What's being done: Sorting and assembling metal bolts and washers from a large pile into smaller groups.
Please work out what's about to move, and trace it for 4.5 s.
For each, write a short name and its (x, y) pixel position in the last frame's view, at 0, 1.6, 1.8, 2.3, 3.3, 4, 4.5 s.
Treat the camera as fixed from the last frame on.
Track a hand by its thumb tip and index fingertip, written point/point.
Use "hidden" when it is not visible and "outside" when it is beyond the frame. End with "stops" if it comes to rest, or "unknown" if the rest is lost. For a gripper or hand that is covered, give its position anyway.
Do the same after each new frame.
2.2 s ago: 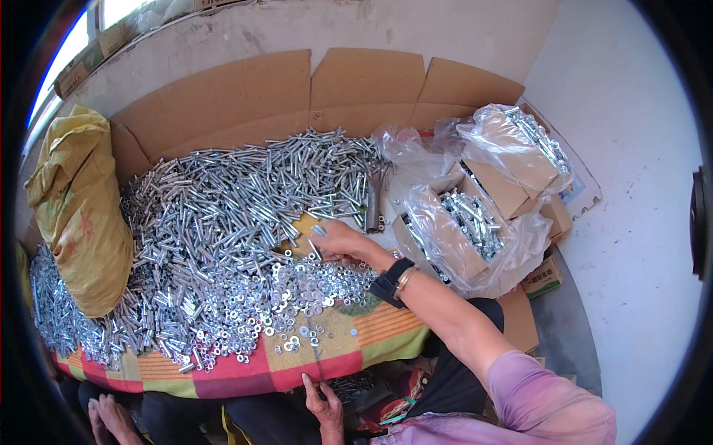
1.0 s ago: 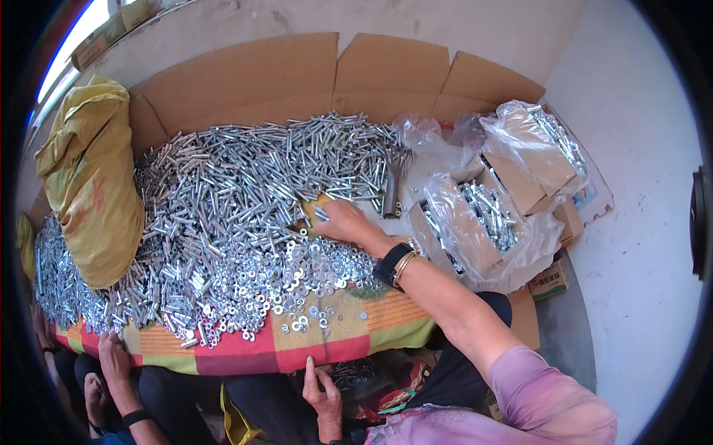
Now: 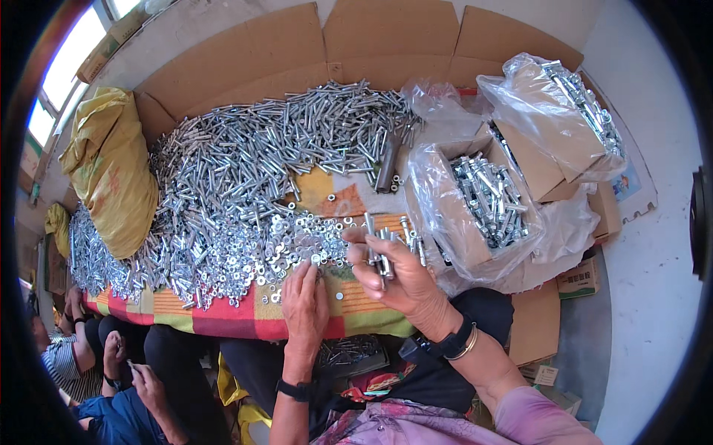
bunch of silver bolts: (379, 249) (347, 294) (349, 307) (349, 279) (366, 293) (366, 275) (364, 277)
metal bolt sleeve: hidden hidden (197, 254) (292, 304) (340, 280) (345, 280) (342, 285)
small metal washer: hidden hidden hidden hidden hidden (301, 259) (327, 283)
left hand: (322, 284)/(317, 267) (208, 261)/(205, 254) (209, 262)/(204, 256) (285, 317)/(288, 309) (295, 276)/(294, 271) (313, 273)/(309, 267) (325, 291)/(324, 283)
right hand: (370, 239)/(348, 238) (350, 285)/(323, 297) (344, 295)/(324, 308) (332, 283)/(336, 289) (350, 280)/(338, 281) (351, 274)/(352, 282) (348, 275)/(348, 284)

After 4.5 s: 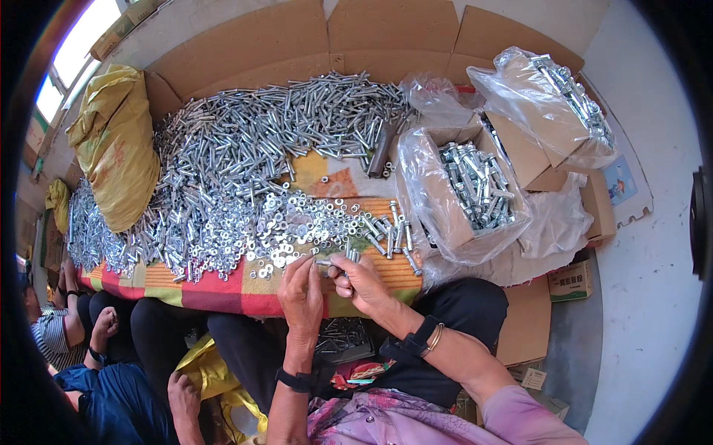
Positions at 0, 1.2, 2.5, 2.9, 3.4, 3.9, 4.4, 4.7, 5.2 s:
bunch of silver bolts: (352, 257) (346, 274) (350, 268) (346, 271) (353, 264) (361, 259) (363, 258) (363, 263) (363, 282)
metal bolt sleeve: (330, 264) (329, 284) (331, 274) (325, 274) (330, 267) (339, 262) (340, 260) (340, 269) (341, 281)
small metal washer: (315, 260) (321, 284) hidden hidden hidden hidden hidden hidden hidden
small hex nut: hidden hidden hidden hidden hidden hidden (330, 257) (331, 269) (333, 282)
left hand: (312, 268)/(312, 260) (315, 291)/(316, 283) (307, 262)/(304, 259) (311, 276)/(310, 271) (298, 256)/(300, 250) (315, 230)/(310, 225) (328, 266)/(328, 260) (328, 275)/(331, 268) (332, 289)/(334, 282)
right hand: (337, 253)/(336, 263) (330, 276)/(329, 283) (335, 265)/(335, 275) (330, 270)/(332, 280) (335, 263)/(334, 272) (346, 256)/(345, 267) (348, 255)/(345, 264) (347, 262)/(347, 272) (347, 277)/(353, 276)

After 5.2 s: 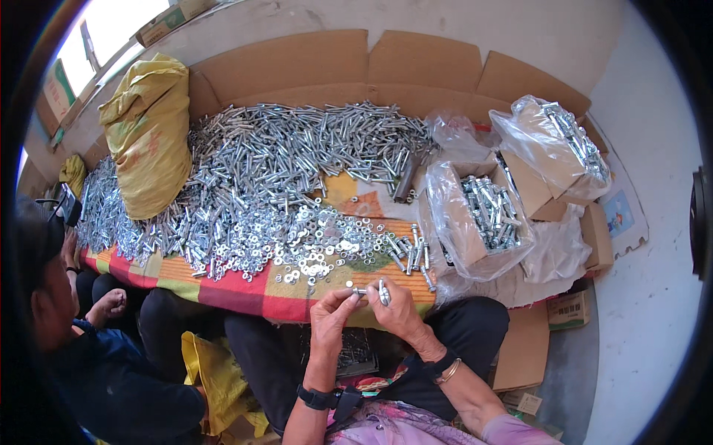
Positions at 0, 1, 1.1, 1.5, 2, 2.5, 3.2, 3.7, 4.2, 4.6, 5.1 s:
bunch of silver bolts: (383, 294) (377, 308) (380, 310) (373, 316) (365, 331) (363, 331) (358, 342) (361, 304) (364, 278) (375, 272) (366, 284)
metal bolt sleeve: (363, 291) (358, 309) (360, 311) hidden hidden hidden hidden hidden hidden hidden hidden
small hex nut: (355, 291) (353, 306) (354, 307) hidden hidden hidden hidden hidden hidden hidden hidden
left hand: (354, 298)/(356, 291) (350, 310)/(350, 301) (350, 310)/(351, 302) (355, 310)/(356, 303) (355, 324)/(359, 311) (328, 332)/(335, 317) (335, 358)/(332, 353) (247, 271)/(237, 260) (221, 230)/(216, 225) (230, 229)/(227, 227) (238, 236)/(235, 232)
right hand: (370, 287)/(374, 288) (363, 307)/(364, 316) (365, 308)/(363, 316) (366, 311)/(360, 320) (356, 326)/(357, 338) (351, 330)/(347, 340) (347, 346)/(345, 354) (352, 291)/(335, 296) (353, 274)/(337, 269) (365, 263)/(346, 263) (358, 274)/(339, 275)

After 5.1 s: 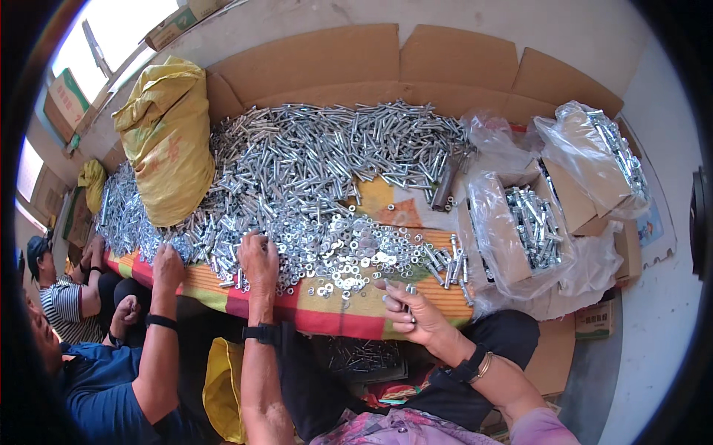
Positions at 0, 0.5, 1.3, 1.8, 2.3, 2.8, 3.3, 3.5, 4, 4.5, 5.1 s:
metal bolt sleeve: hidden (343, 302) (391, 291) (387, 295) (393, 301) (392, 302) (388, 304) (390, 303) (390, 301) (389, 302) (385, 306)
left hand: (269, 243)/(265, 239) (332, 310)/(335, 305) (343, 282)/(344, 278) (370, 293)/(368, 288) (365, 282)/(361, 276) (380, 303)/(379, 296) (308, 269)/(304, 261) (307, 266)/(304, 262) (304, 263)/(299, 260) (305, 262)/(301, 258) (372, 309)/(370, 301)
right hand: (397, 288)/(377, 288) (382, 296)/(384, 302) (396, 286)/(387, 296) (391, 289)/(386, 294) (391, 288)/(393, 296) (390, 291)/(390, 301) (386, 297)/(383, 301) (387, 296)/(383, 300) (389, 294)/(385, 298) (388, 294)/(387, 301) (384, 298)/(382, 303)

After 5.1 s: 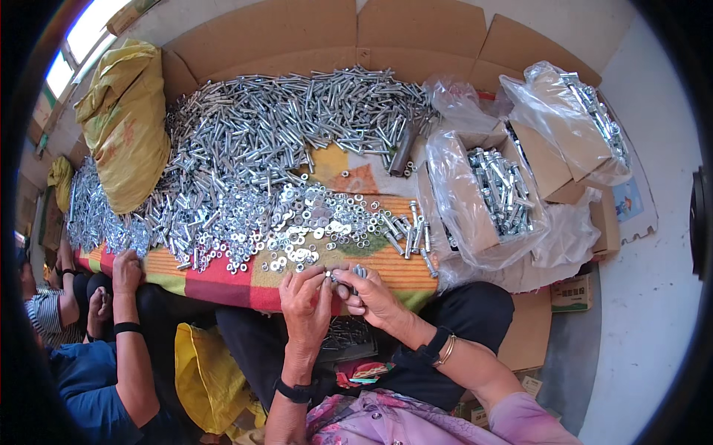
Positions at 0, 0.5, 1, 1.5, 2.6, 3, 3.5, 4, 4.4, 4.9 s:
bunch of silver bolts: (358, 275) (362, 282) (360, 279) (364, 301) (350, 320) (372, 273) (360, 284) (356, 276) (345, 293) (373, 274)
metal bolt sleeve: hidden hidden hidden hidden hidden hidden (214, 237) (308, 289) (329, 306) (360, 272)
left hand: (327, 284)/(324, 276) (331, 290)/(331, 277) (339, 301)/(340, 285) (299, 319)/(303, 300) (255, 299)/(261, 297) (216, 229)/(211, 219) (217, 240)/(213, 236) (295, 297)/(300, 290) (322, 305)/(327, 301) (313, 262)/(313, 255)
right hand: (338, 272)/(337, 278) (341, 277)/(341, 274) (343, 279)/(338, 282) (338, 304)/(330, 307) (334, 325)/(337, 320) (360, 251)/(345, 253) (351, 267)/(331, 272) (334, 282)/(333, 282) (330, 294)/(333, 296) (361, 262)/(347, 267)

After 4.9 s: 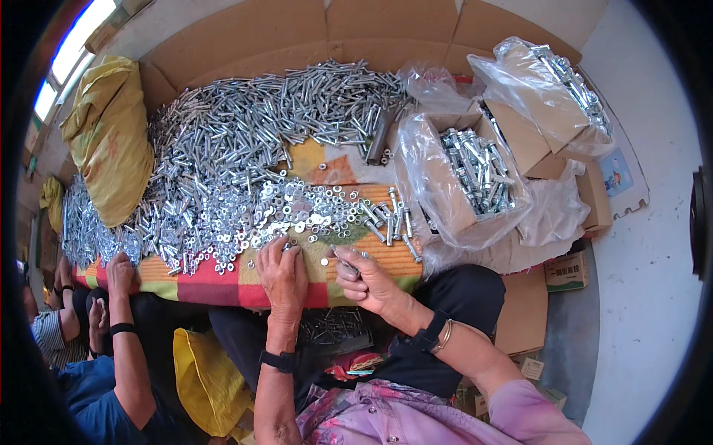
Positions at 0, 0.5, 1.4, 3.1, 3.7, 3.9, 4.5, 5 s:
bunch of silver bolts: (356, 263) (350, 266) (342, 263) (343, 276) (344, 269) (343, 271) (344, 269) (349, 273)
metal bolt sleeve: (343, 261) (340, 267) (324, 269) (331, 277) (330, 276) (329, 279) (329, 274) (334, 282)
small hex nut: hidden hidden hidden hidden hidden hidden (308, 265) (326, 278)
left hand: (298, 255)/(297, 248) (298, 258)/(296, 251) (313, 270)/(312, 268) (318, 281)/(317, 270) (256, 254)/(251, 245) (243, 239)/(237, 234) (307, 273)/(304, 265) (326, 283)/(323, 272)
right hand: (343, 251)/(330, 257) (340, 258)/(330, 265) (325, 259)/(324, 269) (331, 265)/(331, 276) (328, 270)/(324, 273) (326, 272)/(322, 274) (330, 265)/(328, 267) (334, 273)/(329, 272)

